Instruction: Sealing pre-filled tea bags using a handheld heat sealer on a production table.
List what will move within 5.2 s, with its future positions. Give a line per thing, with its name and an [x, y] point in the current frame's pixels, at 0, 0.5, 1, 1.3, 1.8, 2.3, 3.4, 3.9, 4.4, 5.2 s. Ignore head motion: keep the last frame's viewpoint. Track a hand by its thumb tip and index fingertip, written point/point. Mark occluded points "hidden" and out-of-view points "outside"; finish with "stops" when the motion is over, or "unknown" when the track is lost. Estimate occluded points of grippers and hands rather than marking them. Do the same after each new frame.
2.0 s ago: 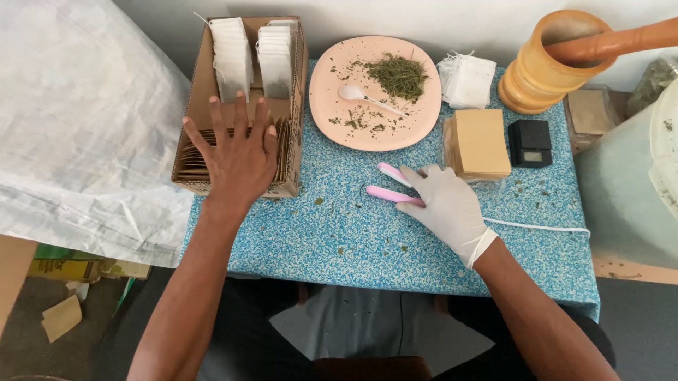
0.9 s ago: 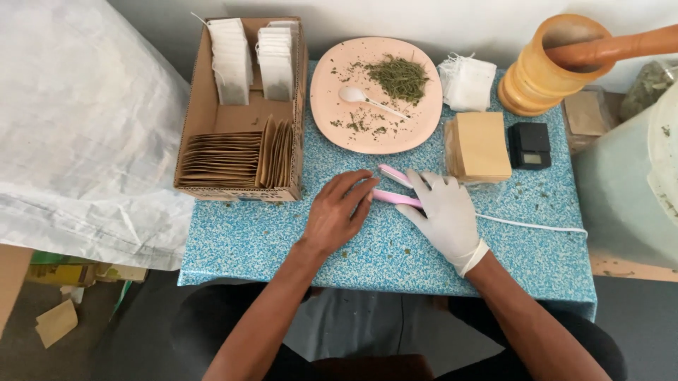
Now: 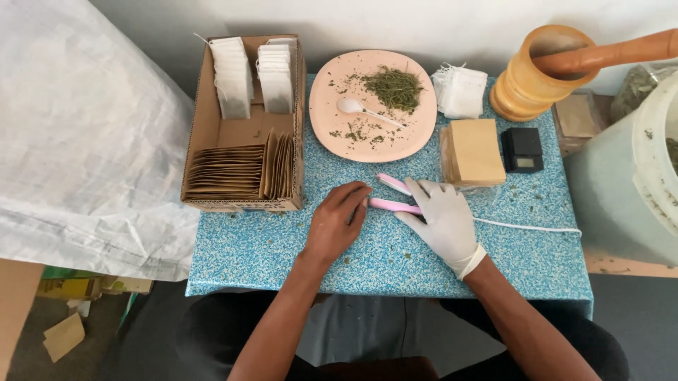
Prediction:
white filled tea bag: [234, 97] [234, 97] [234, 97] [234, 97] [237, 82] [236, 93] [332, 160] [367, 204] [363, 208] [381, 237]
left hand: [364, 202]/[370, 188] [364, 199]/[368, 189] [365, 205]/[371, 195] [315, 169]/[326, 159] [249, 110]/[231, 109] [233, 116]/[232, 113] [328, 190]/[323, 191] [368, 226]/[360, 226] [357, 224]/[358, 216] [373, 252]/[379, 236]
right hand: [399, 215]/[407, 180] [397, 215]/[406, 180] [397, 215]/[407, 181] [398, 215]/[407, 181] [398, 212]/[406, 180] [397, 212]/[406, 180] [404, 210]/[410, 182] [411, 205]/[416, 184] [501, 168]/[456, 151] [377, 227]/[374, 222]

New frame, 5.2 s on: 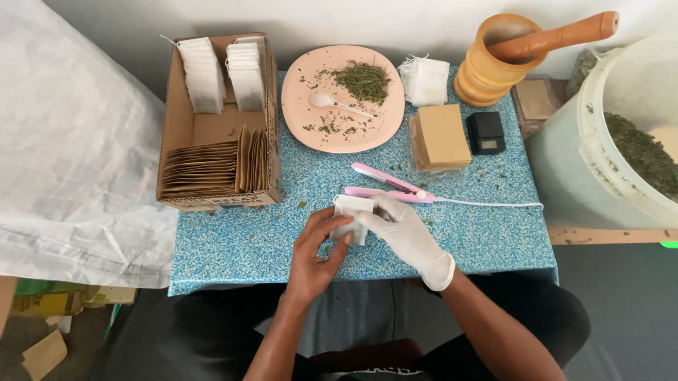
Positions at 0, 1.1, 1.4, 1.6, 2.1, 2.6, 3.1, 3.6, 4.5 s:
pink handheld heat sealer: [390, 187] [382, 187] [387, 187] [402, 185] [386, 214] [377, 216] [384, 219] [386, 205] [385, 207]
white filled tea bag: [352, 219] [333, 225] [331, 220] [330, 219] [341, 226] [341, 229] [347, 226] [351, 204] [350, 214]
left hand: [345, 234]/[349, 217] [331, 230]/[319, 192] [332, 226]/[315, 185] [332, 225]/[315, 184] [344, 231]/[333, 189] [339, 228]/[335, 194] [307, 206]/[305, 196] [333, 229]/[330, 220] [348, 217]/[327, 211]
right hand: [347, 209]/[345, 205] [381, 200]/[390, 171] [388, 200]/[394, 178] [402, 198]/[404, 176] [389, 222]/[387, 204] [382, 222]/[377, 208] [388, 222]/[383, 216] [391, 206]/[384, 209] [391, 213]/[387, 208]

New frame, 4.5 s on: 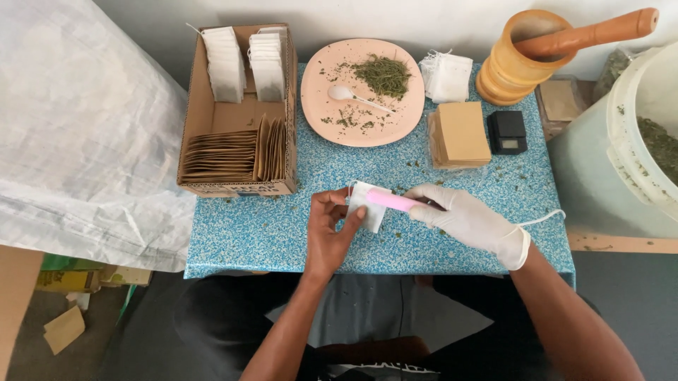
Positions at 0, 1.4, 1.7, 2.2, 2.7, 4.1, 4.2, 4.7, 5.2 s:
pink handheld heat sealer: [400, 202] [400, 206] [401, 207] [398, 207] [387, 198] [383, 194] [383, 193] [382, 183] [381, 181]
white filled tea bag: [367, 206] [368, 213] [369, 214] [372, 217] [372, 210] [369, 192] [370, 190] hidden hidden
left hand: [364, 210]/[344, 203] [366, 219]/[354, 177] [368, 217]/[360, 176] [370, 218]/[365, 179] [367, 210]/[361, 171] [371, 207]/[368, 176] [370, 204]/[370, 176] [365, 195]/[371, 174] [368, 193]/[369, 174]
right hand: [408, 208]/[403, 203] [411, 213]/[405, 205] [410, 213]/[405, 203] [404, 215]/[403, 199] [391, 207]/[390, 192] [391, 205]/[386, 186] [390, 202]/[386, 184] [389, 194]/[383, 175] [388, 190]/[378, 174]

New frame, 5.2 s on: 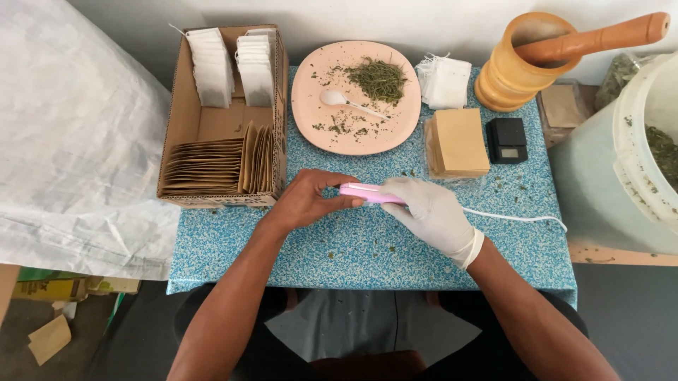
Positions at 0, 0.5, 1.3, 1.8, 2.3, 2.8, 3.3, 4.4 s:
pink handheld heat sealer: [375, 194] [379, 195] [377, 188] [386, 177] stops
left hand: [361, 207]/[362, 187] [364, 206]/[367, 186] [364, 200]/[368, 173] [365, 188]/[342, 135] [369, 186]/[375, 180] [376, 190]/[376, 184] stops
right hand: [382, 203]/[372, 186] [380, 206]/[379, 190] [380, 199]/[382, 183] [390, 183]/[385, 180] [390, 184]/[387, 190] stops

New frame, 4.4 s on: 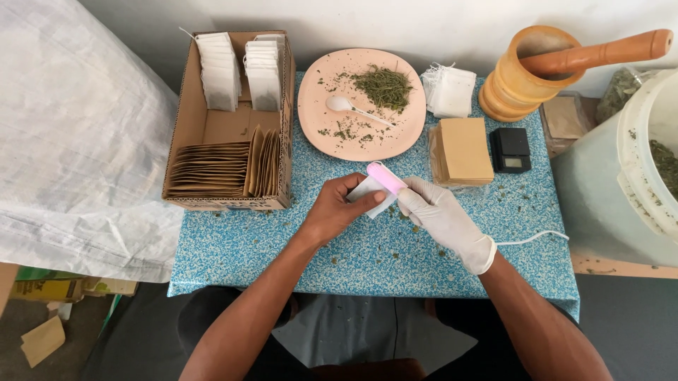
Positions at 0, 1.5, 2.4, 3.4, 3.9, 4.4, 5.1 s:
right hand: [396, 188]/[390, 199] [398, 186]/[394, 197] [397, 184]/[393, 191] stops

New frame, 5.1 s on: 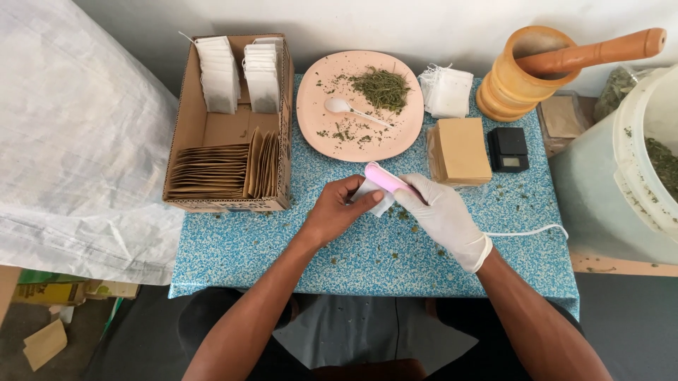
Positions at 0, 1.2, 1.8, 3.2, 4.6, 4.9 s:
right hand: [396, 189]/[394, 187] [397, 190]/[398, 182] [396, 190]/[397, 184] [396, 188]/[393, 196] [395, 188]/[394, 201] [394, 189]/[394, 201]

